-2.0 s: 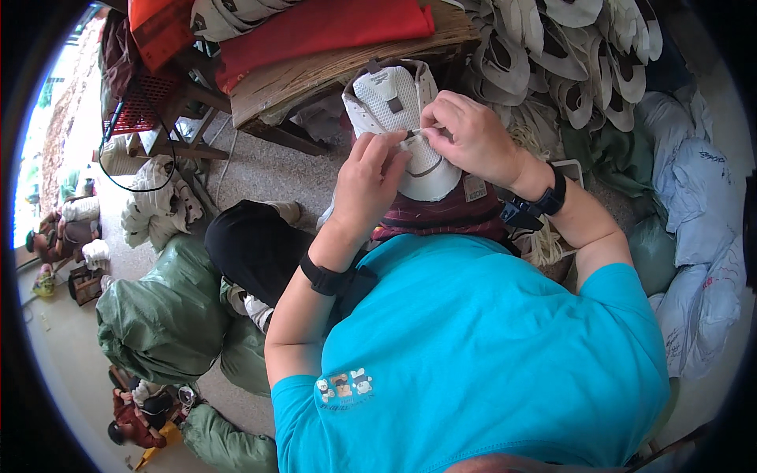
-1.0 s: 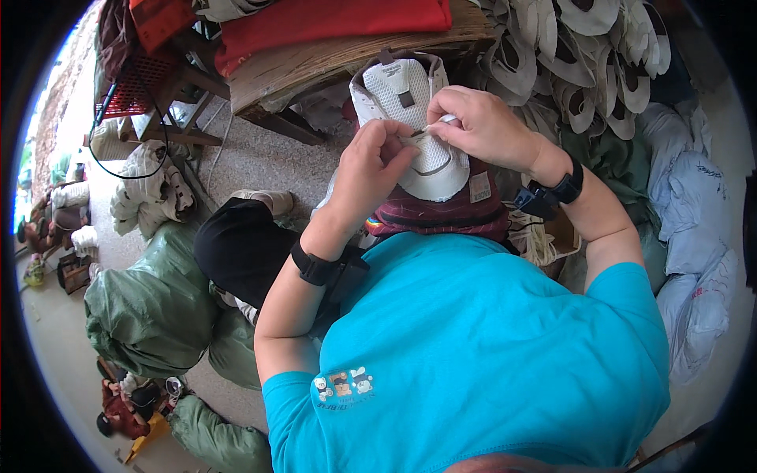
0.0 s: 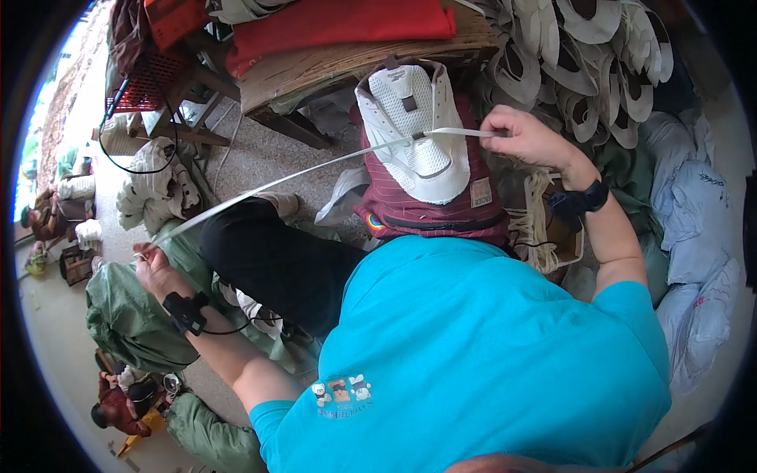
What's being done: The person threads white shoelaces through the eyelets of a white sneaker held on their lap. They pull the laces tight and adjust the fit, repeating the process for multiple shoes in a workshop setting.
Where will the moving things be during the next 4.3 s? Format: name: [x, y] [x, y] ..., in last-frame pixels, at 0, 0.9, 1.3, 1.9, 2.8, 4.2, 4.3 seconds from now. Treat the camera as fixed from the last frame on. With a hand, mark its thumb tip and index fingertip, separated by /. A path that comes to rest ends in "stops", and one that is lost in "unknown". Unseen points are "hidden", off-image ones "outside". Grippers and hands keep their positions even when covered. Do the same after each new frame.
white shoelace: [409, 140] [432, 135] [423, 136] stops
left hand: [145, 238]/[144, 234] [397, 147]/[403, 164] [398, 149]/[393, 151] [390, 147]/[392, 133] [399, 93]/[407, 100] [396, 103]/[398, 100] [396, 103]/[398, 99]
right hand: [485, 139]/[485, 134] [611, 164]/[608, 161] [534, 108]/[525, 95] [446, 120]/[447, 128] [442, 130]/[453, 131] [421, 84]/[418, 90] [415, 93]/[411, 94]

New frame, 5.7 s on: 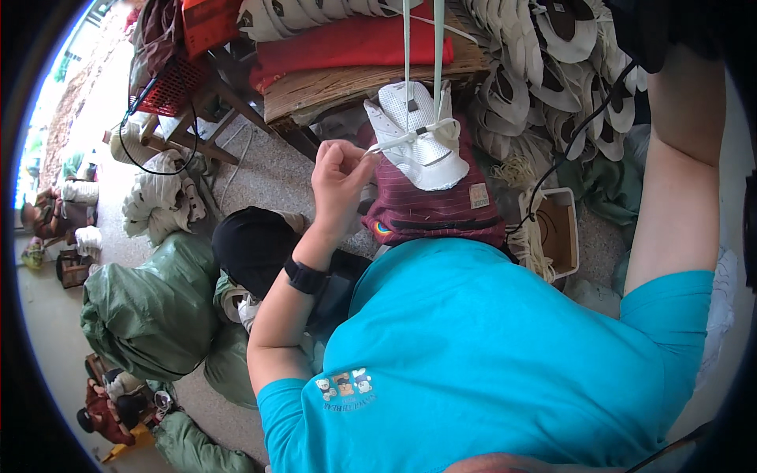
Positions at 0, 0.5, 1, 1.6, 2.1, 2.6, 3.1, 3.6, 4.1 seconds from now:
white sneaker upper: [419, 132] [422, 130] [418, 134] [422, 143] [425, 143] [422, 141] [420, 149] stops
left hand: [375, 158]/[365, 159] [394, 138]/[379, 141] [366, 80]/[387, 90] [379, 67]/[402, 79] [411, 43]/[440, 59] [257, 93]/[275, 84] [188, 182]/[188, 183] [241, 150]/[251, 140] [391, 145]/[400, 155]

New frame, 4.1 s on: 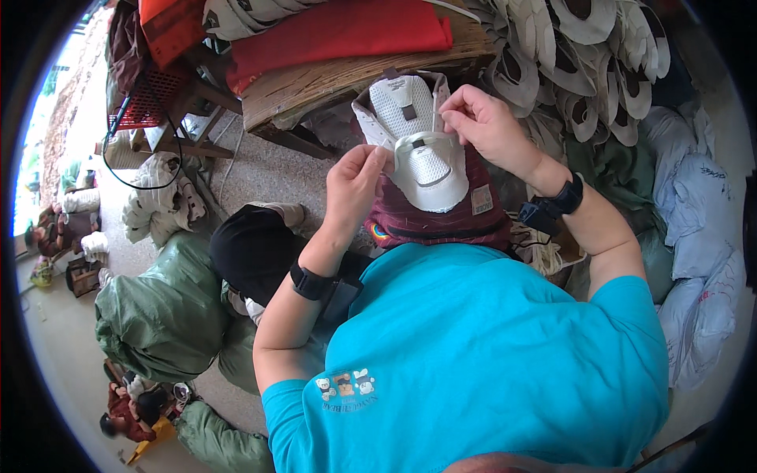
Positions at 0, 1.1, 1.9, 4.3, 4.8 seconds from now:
white shoelace: [416, 137] [415, 136] [416, 134] [435, 109] [434, 113]
left hand: [379, 149]/[391, 158] [377, 148]/[379, 126] [390, 104]/[389, 118] [415, 103]/[419, 75] [429, 67]/[440, 57]

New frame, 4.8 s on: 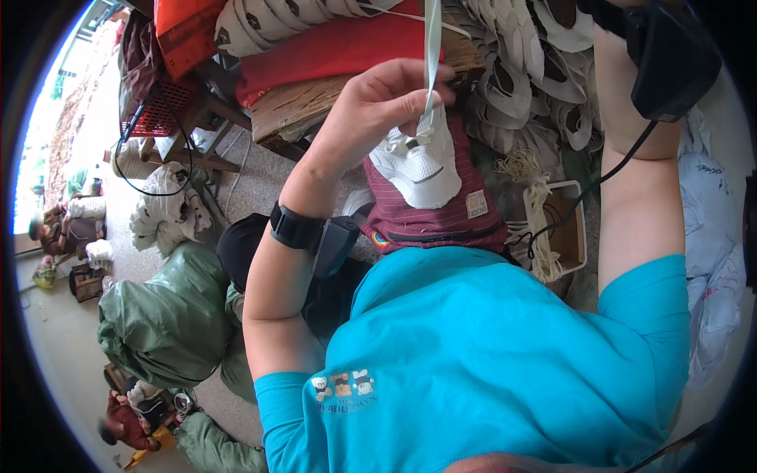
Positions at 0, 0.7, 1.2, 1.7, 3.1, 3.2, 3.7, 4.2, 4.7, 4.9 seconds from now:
white shoelace: [426, 121] [407, 137] [407, 139] [408, 135] [411, 145] stops
left hand: [420, 79]/[431, 70] [189, 145]/[195, 142] [187, 162]/[198, 150] [154, 179]/[163, 166] [375, 152]/[380, 169] [375, 152]/[376, 168] [370, 151]/[371, 132] [380, 130]/[377, 139] [383, 129]/[379, 127] [388, 137]/[388, 130]

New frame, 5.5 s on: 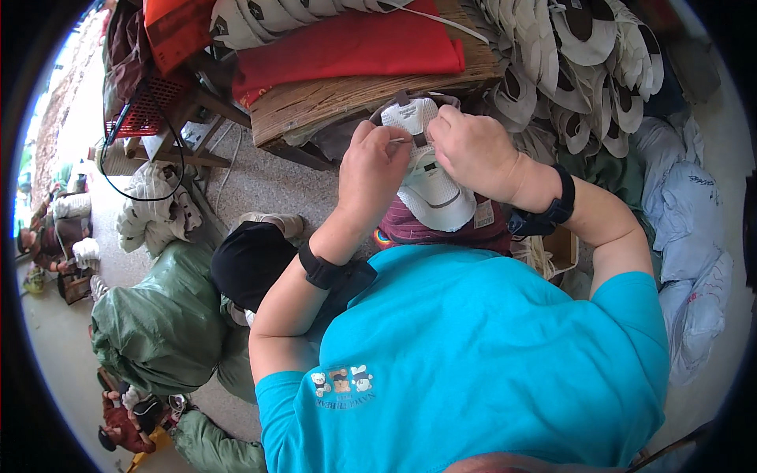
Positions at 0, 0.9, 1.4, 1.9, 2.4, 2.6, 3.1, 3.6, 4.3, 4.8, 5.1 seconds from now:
white shoelace: [422, 161] [418, 152] [408, 128] [427, 154] [426, 156] [422, 160] [425, 159] [428, 156] [420, 154] stops
left hand: [406, 148]/[403, 140] [403, 144]/[396, 135] [388, 150]/[394, 137] [403, 147]/[398, 144] [395, 134]/[392, 122] [398, 141]/[395, 132] [406, 142]/[400, 134] [400, 142]/[397, 131] [386, 168]/[379, 169] [394, 143]/[388, 128] [398, 134]/[391, 134]
right hand: [441, 145]/[441, 136] [425, 136]/[417, 123] [340, 72]/[333, 70] [326, 67]/[319, 64] [424, 101]/[426, 92] [444, 137]/[449, 127] [448, 134]/[451, 126] [455, 124]/[458, 120] [573, 44]/[581, 56] [438, 162]/[440, 148] [436, 152]/[437, 143]

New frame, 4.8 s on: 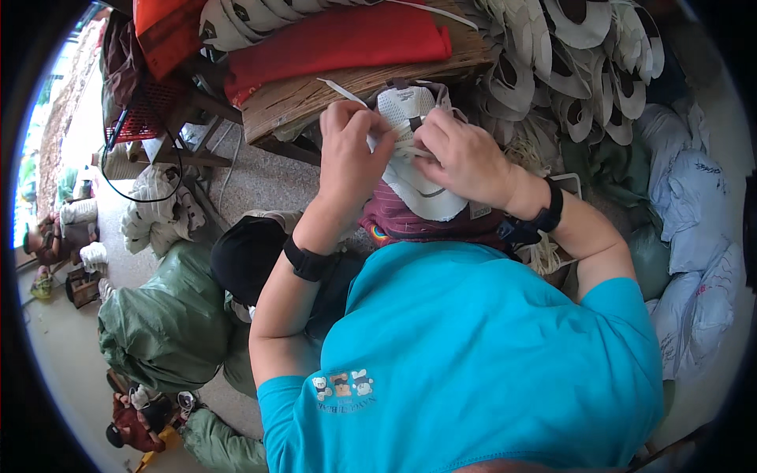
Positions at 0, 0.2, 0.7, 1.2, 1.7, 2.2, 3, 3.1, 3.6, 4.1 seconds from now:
left hand: [383, 134]/[375, 119] [386, 125]/[380, 125] [231, 137]/[224, 133] [377, 145]/[372, 138] [360, 133]/[363, 130] [240, 178]/[245, 165] [217, 166]/[219, 150] [228, 167]/[230, 155] [210, 181]/[211, 167] [239, 165]/[237, 151]
right hand: [428, 151]/[429, 137] [425, 141]/[426, 132] [438, 103]/[437, 110] [425, 124]/[417, 111] [437, 128]/[444, 136] [440, 107]/[447, 118] [427, 124]/[429, 115] [447, 117]/[445, 114] [518, 112]/[511, 112] [563, 90]/[556, 77]

